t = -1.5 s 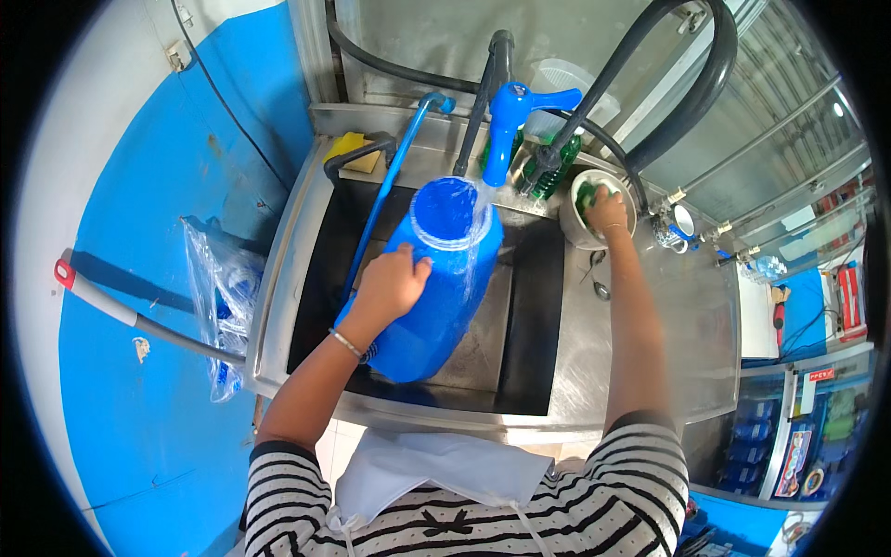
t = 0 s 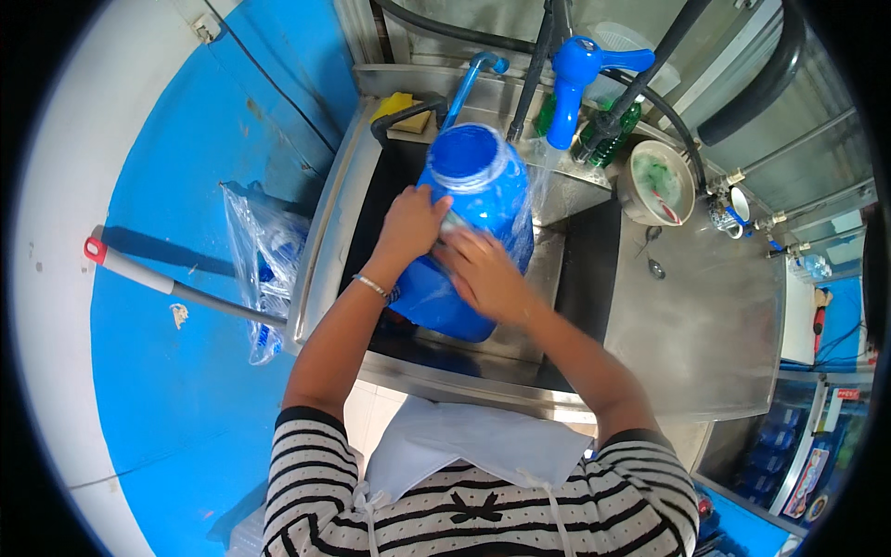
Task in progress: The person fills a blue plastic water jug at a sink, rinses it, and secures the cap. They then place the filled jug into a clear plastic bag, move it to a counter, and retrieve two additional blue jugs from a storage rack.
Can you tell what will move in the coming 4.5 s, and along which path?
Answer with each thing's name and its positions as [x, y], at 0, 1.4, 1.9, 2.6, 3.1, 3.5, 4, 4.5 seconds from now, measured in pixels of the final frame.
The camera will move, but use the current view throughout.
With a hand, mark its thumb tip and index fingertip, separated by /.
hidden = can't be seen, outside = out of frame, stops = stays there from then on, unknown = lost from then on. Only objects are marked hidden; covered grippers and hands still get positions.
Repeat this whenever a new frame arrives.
blue plastic water jug: [459, 244] [468, 260] [443, 243] [434, 252] [440, 262] [431, 264] [433, 272] [442, 271]
green and yellow sponge: [454, 227] [471, 262] [527, 248] [512, 217] [520, 195] [500, 157] [480, 122] [483, 131]
large blue jug lid: [466, 156] [461, 327] [382, 278] [351, 282] [350, 279] [347, 292] [349, 284] [356, 271]
small dark blue jug cap: hidden [446, 161] [440, 140] [432, 157] [484, 197] [473, 205] [502, 235] [509, 224]
left hand: [447, 199]/[425, 199] [467, 207]/[453, 163] [425, 165]/[411, 183] [414, 189]/[398, 199] [449, 227]/[431, 211] [443, 242]/[425, 225] [460, 265]/[447, 243] [474, 251]/[463, 228]
right hand: [456, 279]/[442, 255] [478, 269]/[469, 253] [521, 249]/[535, 240] [513, 216]/[509, 211] [510, 192]/[497, 183] [513, 255]/[507, 265] [475, 143]/[480, 126] [488, 237]/[501, 214]

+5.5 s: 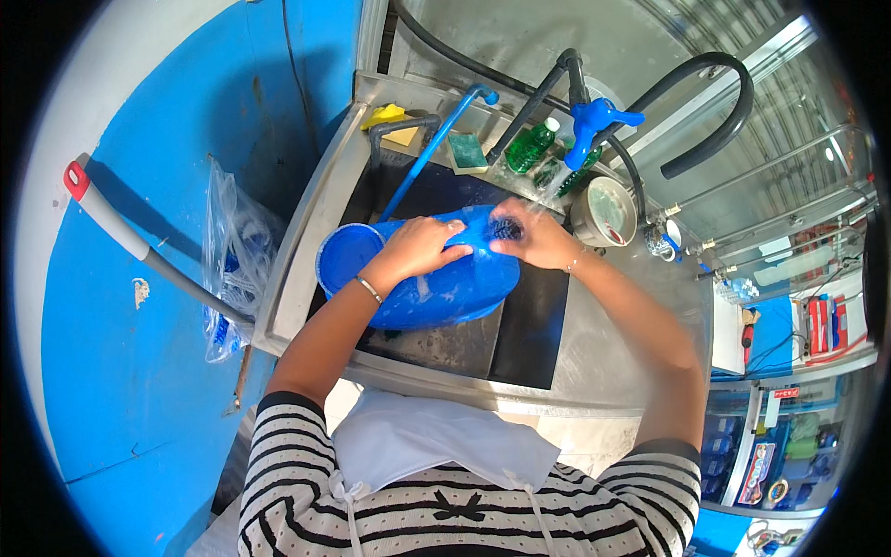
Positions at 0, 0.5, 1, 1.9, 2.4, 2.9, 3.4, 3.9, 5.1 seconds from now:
blue plastic water jug: [429, 272] [423, 273] [434, 276] [435, 275] [451, 278] [471, 275] [485, 291] [493, 301] [466, 272]
large blue jug lid: [349, 259] [346, 257] [362, 255] [361, 259] [391, 242] [450, 213] [507, 213] [534, 237] [587, 259]
small dark blue jug cap: [504, 230] [503, 227] [524, 207] [517, 249] [543, 271] [561, 299] [501, 369] [508, 378] [538, 291]
left hand: [470, 249]/[457, 233] [462, 252]/[455, 229] [479, 269]/[473, 246] [477, 267]/[471, 244] [502, 278]/[497, 254] [534, 283]/[533, 257] [519, 321]/[512, 315] [534, 332]/[526, 326] [489, 267]/[499, 253]
right hand: [491, 234]/[494, 213] [502, 248]/[502, 225] [519, 211]/[510, 195] [510, 238]/[524, 256] [538, 260]/[543, 256] [544, 252]/[559, 244] [487, 260]/[478, 243] [485, 244]/[496, 212] [613, 270]/[614, 258]

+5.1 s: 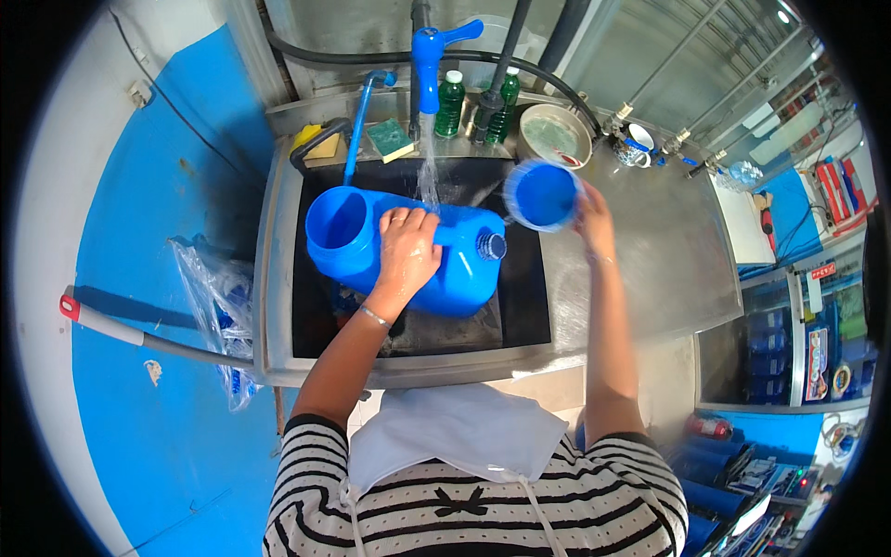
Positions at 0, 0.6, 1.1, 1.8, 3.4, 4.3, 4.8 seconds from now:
blue plastic water jug: [411, 253] [418, 233] [449, 219] [396, 254] [419, 252] [446, 232] [444, 230]
large blue jug lid: [542, 195] [618, 241] stops
small dark blue jug cap: [491, 246] [245, 242] [335, 245] hidden hidden hidden hidden
left hand: [433, 240]/[436, 223] [268, 244]/[285, 227] [350, 258]/[364, 251] [369, 231]/[334, 206] [391, 229]/[364, 197] [422, 188]/[392, 160] [428, 185]/[395, 161]
right hand: [577, 196]/[576, 184] [570, 264]/[562, 255] [564, 220]/[561, 212] [353, 228]/[345, 196] [485, 233]/[509, 208] [527, 205]/[520, 212] [527, 190]/[523, 198]

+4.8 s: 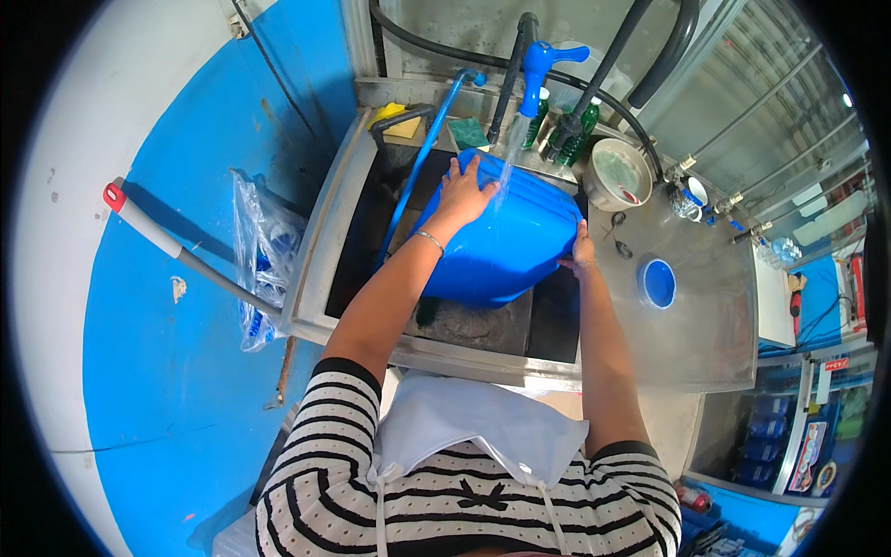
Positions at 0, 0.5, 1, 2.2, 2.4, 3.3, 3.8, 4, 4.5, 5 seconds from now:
blue plastic water jug: [498, 234] [497, 231] [451, 248] [499, 245] [480, 238] [482, 240] [482, 242] [515, 238] [595, 247] [589, 236]
left hand: [497, 186]/[470, 157] [491, 188]/[465, 157] [409, 237]/[363, 218] [492, 181]/[481, 159] [460, 179]/[446, 159] outside outside [466, 65]/[479, 29] [446, 169]/[471, 169] [457, 156]/[477, 169]
right hand: [583, 216]/[577, 224] [580, 214]/[574, 222] [527, 200]/[514, 214] [574, 281]/[553, 279] [555, 270]/[536, 267] [559, 278]/[539, 272] [566, 281]/[545, 273] [610, 298]/[585, 286] [672, 337]/[646, 320] [698, 312]/[667, 297]

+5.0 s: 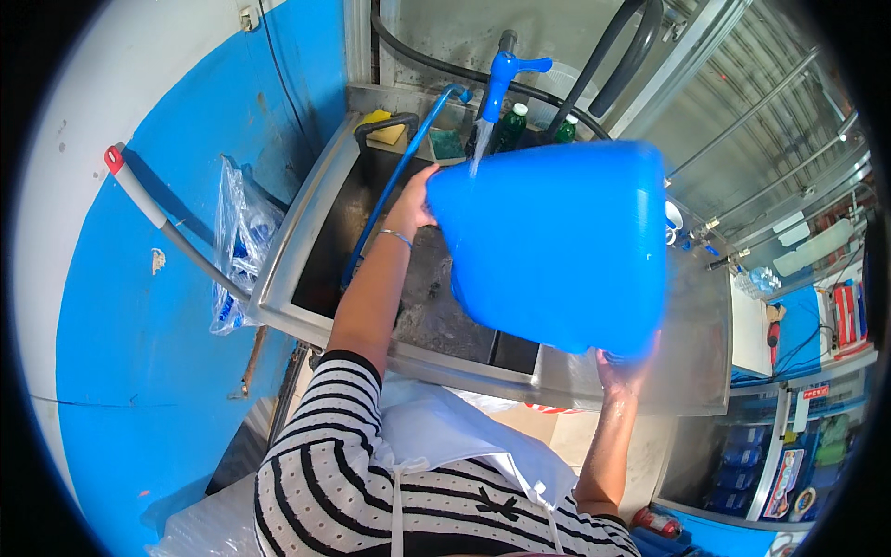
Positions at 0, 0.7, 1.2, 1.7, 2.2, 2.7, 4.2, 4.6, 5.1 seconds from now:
blue plastic water jug: [554, 248] [509, 243] [493, 253] [422, 237] [481, 278] [550, 259] [703, 289] [745, 354] [749, 347]
large blue jug lid: [626, 302] [626, 302] [626, 302] [626, 302] [626, 302] [626, 302] [626, 302] [626, 302] [690, 285]
small dark blue jug cap: hidden hidden [300, 180] [240, 303] hidden hidden hidden hidden hidden
blue faucet handle: [525, 65] [525, 65] [525, 65] [525, 65] [525, 65] [525, 65] [508, 71] stops
left hand: [433, 164]/[452, 179] [400, 179]/[404, 176] [329, 159]/[366, 169] [368, 269]/[357, 219] [473, 379]/[490, 372] [447, 174]/[454, 155] [524, 153]/[541, 148] [594, 312]/[602, 300] [682, 294]/[680, 290]
right hand: [663, 327]/[632, 313] [609, 302]/[579, 289] [619, 266]/[600, 258] [500, 202]/[501, 187] [547, 336]/[550, 321] [617, 339]/[617, 348] [791, 311]/[802, 306] [798, 344]/[804, 338] [803, 339]/[807, 333]

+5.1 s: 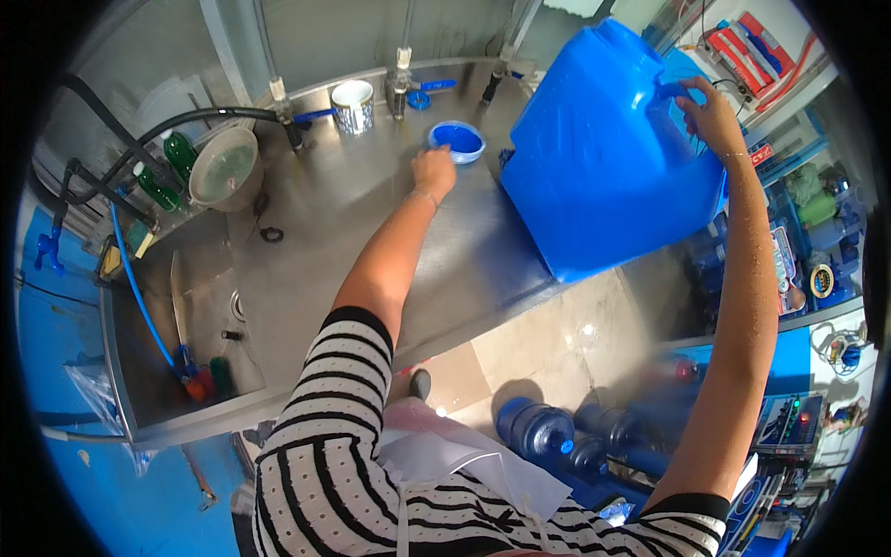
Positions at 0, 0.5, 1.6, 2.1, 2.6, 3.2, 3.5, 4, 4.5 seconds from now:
blue plastic water jug: [610, 156] [585, 145] [592, 150] stops
large blue jug lid: [455, 141] [476, 135] stops
clear plastic bag: hidden hidden [322, 399] [315, 412] [376, 425] [447, 458] [482, 430] [568, 407] [592, 405]
left hand: [446, 159]/[446, 154] [417, 419]/[414, 422] [368, 396]/[360, 391] [336, 423]/[324, 412] [356, 424]/[370, 414] [427, 449]/[455, 403] [458, 388]/[448, 371] [580, 355]/[572, 346] [571, 336]/[565, 337]
right hand: [674, 99]/[679, 87] [612, 91]/[610, 62] [391, 444]/[390, 433] [343, 417]/[338, 423] [437, 420]/[437, 414] [457, 434]/[458, 406] [583, 403]/[587, 407] [624, 432]/[628, 412] [645, 425]/[639, 412]

